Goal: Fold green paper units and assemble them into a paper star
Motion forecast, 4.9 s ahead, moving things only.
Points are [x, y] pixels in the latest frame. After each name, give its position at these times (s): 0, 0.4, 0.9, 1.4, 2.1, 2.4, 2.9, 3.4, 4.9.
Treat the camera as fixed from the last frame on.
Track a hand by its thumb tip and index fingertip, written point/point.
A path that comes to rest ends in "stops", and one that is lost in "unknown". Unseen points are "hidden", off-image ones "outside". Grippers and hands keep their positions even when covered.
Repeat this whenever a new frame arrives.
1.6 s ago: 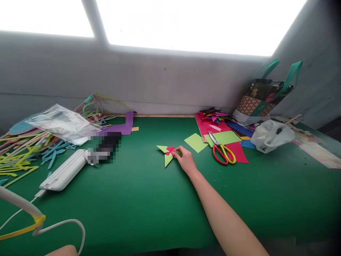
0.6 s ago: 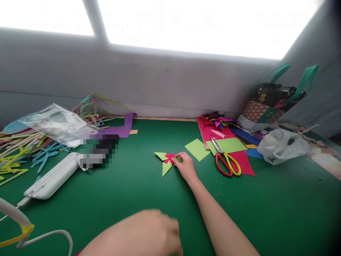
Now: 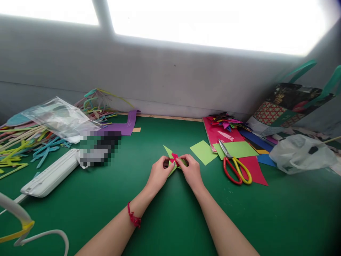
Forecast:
left hand: [174, 162]/[172, 162] [169, 160]/[169, 156] [170, 159]/[171, 156] [170, 158]/[171, 153] [171, 159]/[171, 155] [171, 157]/[170, 153] [171, 160]/[172, 155] [169, 157]/[170, 152] [170, 161]/[172, 158]

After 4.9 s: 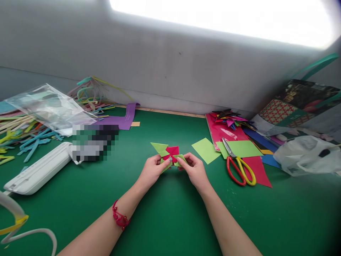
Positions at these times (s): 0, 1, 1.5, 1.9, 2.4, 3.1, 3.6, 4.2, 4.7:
green and red paper star: [170, 154] [167, 158] [169, 157] [169, 158] [168, 156] [164, 156] [164, 156] [173, 149] [179, 150]
right hand: [180, 159]/[180, 162] [177, 159]/[175, 166] [177, 158]/[178, 164] [177, 160]/[178, 166] [177, 159]/[175, 161] [174, 163]/[174, 165] [174, 162]/[174, 167] [184, 154]/[180, 158] [184, 155]/[183, 159]

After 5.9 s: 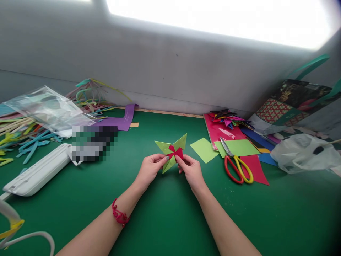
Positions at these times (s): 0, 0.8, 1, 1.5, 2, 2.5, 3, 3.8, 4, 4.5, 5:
green and red paper star: [174, 152] [171, 154] [171, 153] [164, 151] [159, 150] stops
light green paper square: [205, 150] [205, 150] [205, 150] [205, 150] [189, 150] [187, 149] [181, 156] [172, 159] [174, 155] [180, 157] [176, 165]
left hand: [170, 157]/[170, 159] [172, 161]/[171, 155] [172, 158]/[172, 155] [165, 155]/[163, 149] [153, 149]/[141, 138] [160, 154]/[162, 146] [168, 160]/[168, 154] [168, 167]/[171, 157] [169, 165]/[171, 160] [169, 165]/[169, 166] [169, 166]/[170, 164]
right hand: [178, 157]/[174, 158] [174, 159]/[173, 161] [176, 157]/[174, 160] [189, 152]/[187, 152] [195, 160]/[192, 148] [193, 156]/[190, 152] [188, 163]/[183, 158] [183, 165]/[181, 164] [185, 163]/[186, 164] [178, 164]/[179, 156] [178, 165]/[179, 160]

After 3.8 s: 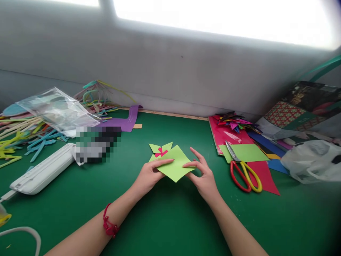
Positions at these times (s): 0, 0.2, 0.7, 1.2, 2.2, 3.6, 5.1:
light green paper square: [175, 164] [177, 159] [183, 161] [179, 170] [178, 173] [174, 173] [172, 176]
left hand: [170, 171]/[174, 160] [171, 169]/[174, 163] [171, 169]/[171, 170] [172, 170]/[172, 168] [171, 169]/[172, 167] [169, 165]/[168, 165] [168, 166]/[166, 167]
right hand: [186, 170]/[184, 168] [188, 167]/[189, 169] [181, 168]/[182, 159] [181, 169]/[182, 164] [180, 171]/[181, 168] [182, 170]/[181, 166] [191, 165]/[193, 174]

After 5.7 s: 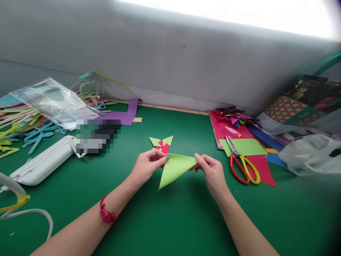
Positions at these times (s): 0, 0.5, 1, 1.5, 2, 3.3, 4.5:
right hand: [196, 156]/[195, 166] [194, 158]/[189, 163] [185, 164]/[185, 166] [184, 165]/[185, 168] [184, 164]/[183, 168] [200, 155]/[181, 163] [171, 174]/[166, 174]

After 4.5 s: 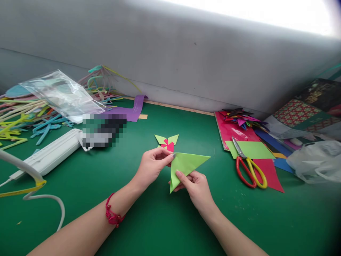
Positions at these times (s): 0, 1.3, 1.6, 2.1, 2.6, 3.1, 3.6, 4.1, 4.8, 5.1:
light green paper square: [185, 166] [180, 158] [171, 148] [183, 167] [184, 171] [183, 171] [189, 173] [185, 165] [179, 157] [181, 161]
left hand: [175, 155]/[175, 157] [171, 150]/[170, 152] [162, 142]/[160, 143] [176, 156]/[174, 158] [177, 158]/[176, 161] [178, 158]/[175, 161] [179, 161]/[179, 163] [175, 156]/[175, 158] [170, 149]/[169, 152] [173, 152]/[172, 155]
right hand: [178, 172]/[172, 172] [170, 181]/[169, 181] [171, 180]/[169, 181] [190, 161]/[189, 170] [200, 159]/[188, 170] [208, 157]/[195, 163] [182, 166]/[177, 170] [174, 179]/[172, 184] [170, 181]/[172, 187] [178, 172]/[176, 180]

